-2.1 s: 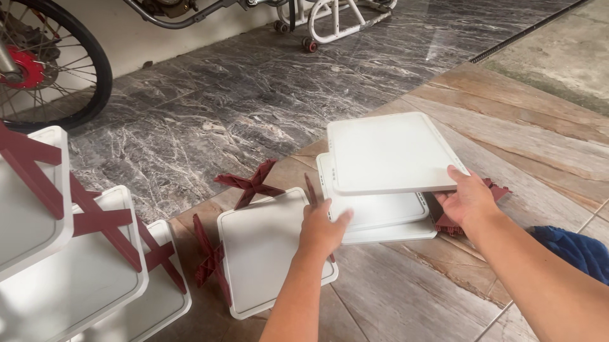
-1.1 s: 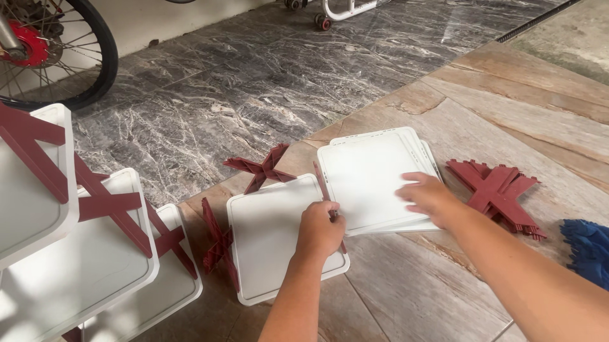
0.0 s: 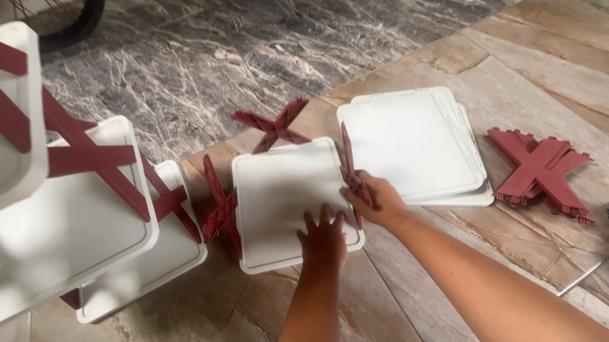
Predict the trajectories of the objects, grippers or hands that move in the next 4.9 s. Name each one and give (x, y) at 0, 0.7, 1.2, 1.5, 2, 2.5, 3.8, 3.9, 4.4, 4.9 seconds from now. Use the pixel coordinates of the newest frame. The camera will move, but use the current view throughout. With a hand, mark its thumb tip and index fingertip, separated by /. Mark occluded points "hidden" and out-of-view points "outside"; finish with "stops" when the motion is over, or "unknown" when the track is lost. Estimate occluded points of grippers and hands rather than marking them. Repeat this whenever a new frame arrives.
dark red X-shaped bracket: (353, 179) (359, 180) (345, 78) (379, 133) (408, 148) (419, 142) (511, 165) (510, 161) (530, 164) (530, 164)
left hand: (345, 236)/(339, 213) (338, 228)/(337, 210) (336, 249)/(335, 217) (339, 260)/(338, 226) (408, 218)/(398, 182) (451, 183)/(450, 171) (482, 183)/(470, 160) (463, 184)/(451, 163) (400, 191)/(387, 170) (361, 196)/(348, 183)
right hand: (344, 193)/(352, 185) (351, 194)/(357, 196) (329, 102)/(335, 105) (380, 150)/(380, 149) (416, 154)/(407, 156) (436, 157)/(441, 145) (541, 155)/(540, 143) (523, 156)/(521, 144) (463, 159)/(451, 146) (424, 165)/(412, 155)

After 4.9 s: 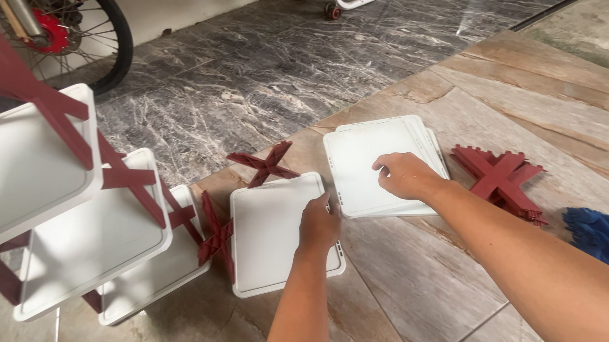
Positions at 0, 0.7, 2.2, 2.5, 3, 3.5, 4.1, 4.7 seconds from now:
dark red X-shaped bracket: (266, 166) (266, 166) (275, 183) (276, 186) (278, 168) (328, 166) (411, 135) (488, 162)
left hand: (336, 205)/(327, 195) (309, 250)/(301, 242) (294, 241)/(290, 216) (296, 242)/(292, 214) (291, 243)/(290, 214) (308, 234)/(295, 213) (383, 182)/(368, 163) (439, 201)/(429, 168)
right hand: (384, 177)/(377, 169) (342, 200)/(336, 190) (283, 187)/(288, 180) (282, 190)/(291, 185) (294, 170)/(296, 167) (353, 167)/(348, 165) (436, 150)/(415, 130) (500, 176)/(494, 151)

